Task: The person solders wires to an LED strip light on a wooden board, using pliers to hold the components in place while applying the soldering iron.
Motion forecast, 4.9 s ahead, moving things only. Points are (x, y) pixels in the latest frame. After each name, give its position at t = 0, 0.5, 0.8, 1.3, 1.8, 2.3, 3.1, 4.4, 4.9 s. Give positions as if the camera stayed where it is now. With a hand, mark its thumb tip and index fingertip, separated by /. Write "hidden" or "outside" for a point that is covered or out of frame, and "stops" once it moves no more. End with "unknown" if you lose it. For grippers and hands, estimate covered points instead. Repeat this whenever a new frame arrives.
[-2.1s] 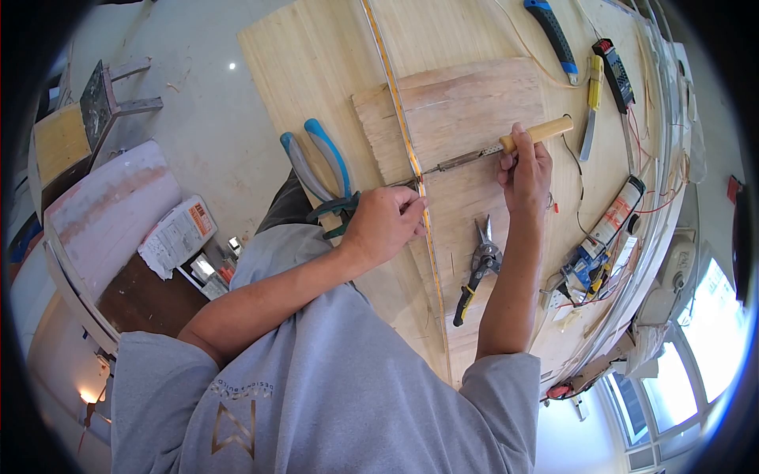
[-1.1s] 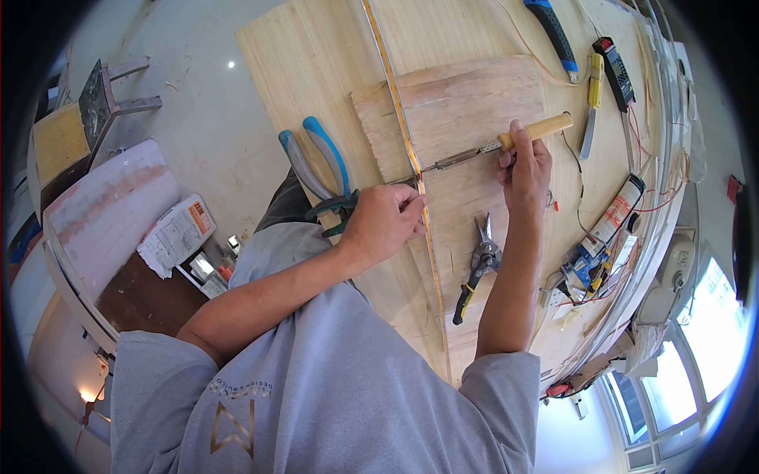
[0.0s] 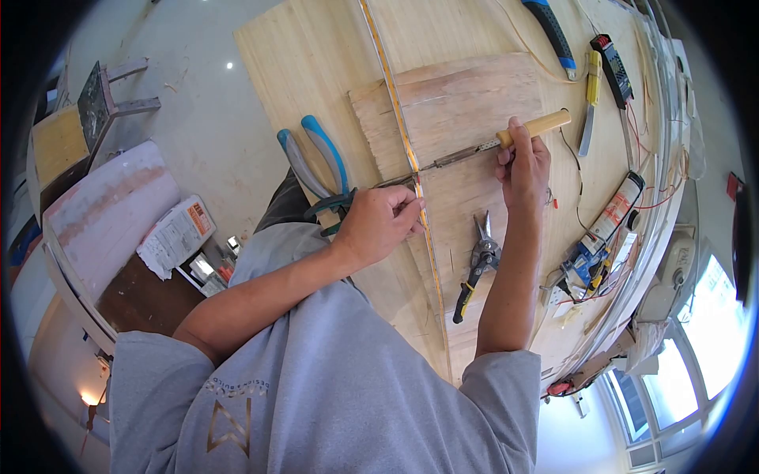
right hand: (515, 119)/(509, 135) (513, 118)/(508, 134) (513, 120)/(507, 134) (521, 122)/(514, 133) (517, 121)/(510, 135) (516, 120)/(509, 136) (523, 121)/(513, 134) (529, 124)/(517, 137) (533, 122)/(520, 136)

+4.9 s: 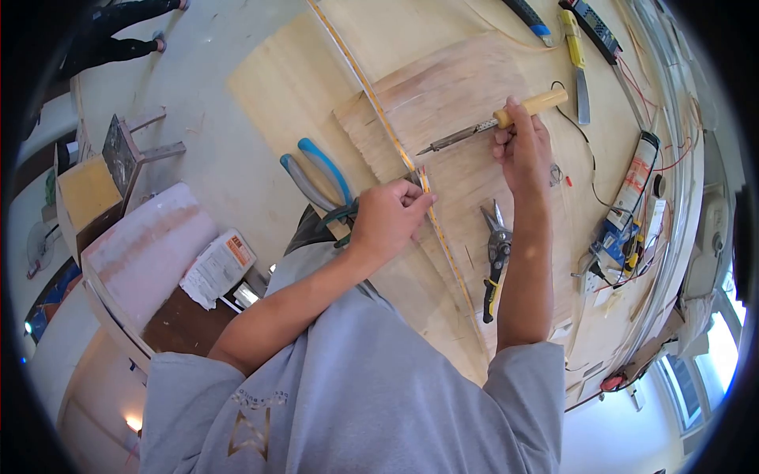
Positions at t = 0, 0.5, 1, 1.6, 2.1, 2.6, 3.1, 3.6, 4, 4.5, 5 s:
wooden-handled soldering iron: (493, 122) (489, 127) (489, 128) (488, 128) (490, 126) (488, 132) (486, 133) (486, 132) (488, 127) (416, 46) (392, 80)
orange LED strip with short wire leads: (455, 273) (456, 268) (456, 265) (455, 265) (453, 264) (450, 264) (449, 267) (449, 267) (447, 268) (443, 271) (439, 270)

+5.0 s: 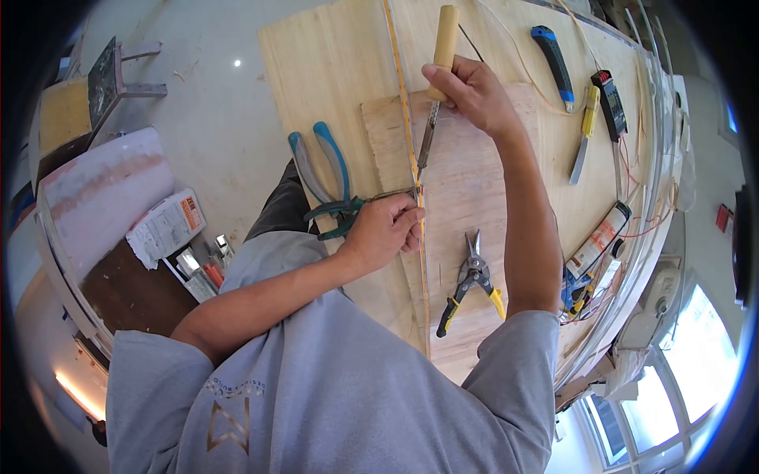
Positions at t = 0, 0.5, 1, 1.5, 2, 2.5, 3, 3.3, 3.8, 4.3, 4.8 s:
wooden-handled soldering iron: (436, 98) (433, 99) (430, 100) (429, 101) (430, 100) (431, 99) (435, 97) (444, 85) (459, 79) (454, 82) (452, 83)
left hand: (421, 212)/(418, 226) (421, 211)/(418, 227) (421, 211)/(417, 227) (421, 211)/(416, 226) (421, 212)/(414, 227) (419, 208)/(414, 222) (413, 214)/(411, 223) (380, 169)/(391, 157) (391, 157)/(407, 149) (407, 244)/(402, 227) (416, 233)/(412, 220)

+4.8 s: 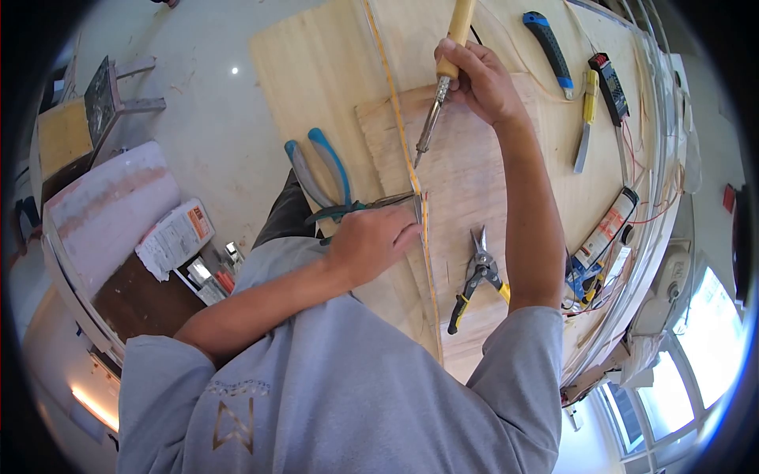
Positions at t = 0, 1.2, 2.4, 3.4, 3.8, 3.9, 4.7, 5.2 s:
wooden-handled soldering iron: (445, 78) (446, 74) (459, 65) (468, 58) stops
blue and gray combination pliers: (336, 196) (336, 196) (328, 203) (398, 131) (405, 122) stops
left hand: (419, 234)/(414, 221) (341, 198)/(361, 169) (270, 204)/(304, 178) (351, 155)/(377, 108) (362, 134)/(393, 91) (358, 140)/(380, 104) (423, 220)/(420, 217) (427, 218)/(424, 223)
right hand: (444, 45)/(440, 65) (447, 39)/(443, 63) (468, 31)/(457, 52) (479, 27)/(459, 43) (476, 28)/(460, 46) (477, 28)/(461, 45) (477, 29)/(461, 48) (483, 29)/(466, 45)

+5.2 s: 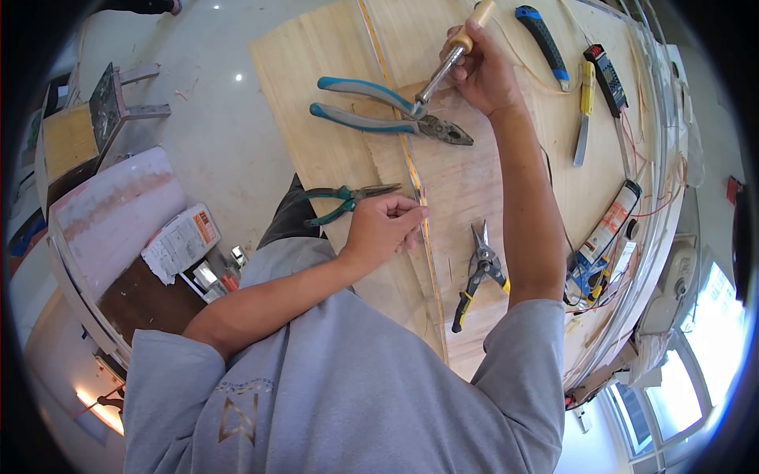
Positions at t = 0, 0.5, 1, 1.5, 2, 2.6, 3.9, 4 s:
wooden-handled soldering iron: (457, 51) (510, 162) (504, 176) (501, 179) (500, 178) (503, 183) stops
right hand: (473, 23)/(457, 39) (546, 149)/(524, 148) (533, 168)/(516, 165) (527, 170)/(514, 168) (525, 168)/(513, 168) (531, 173)/(517, 171) stops

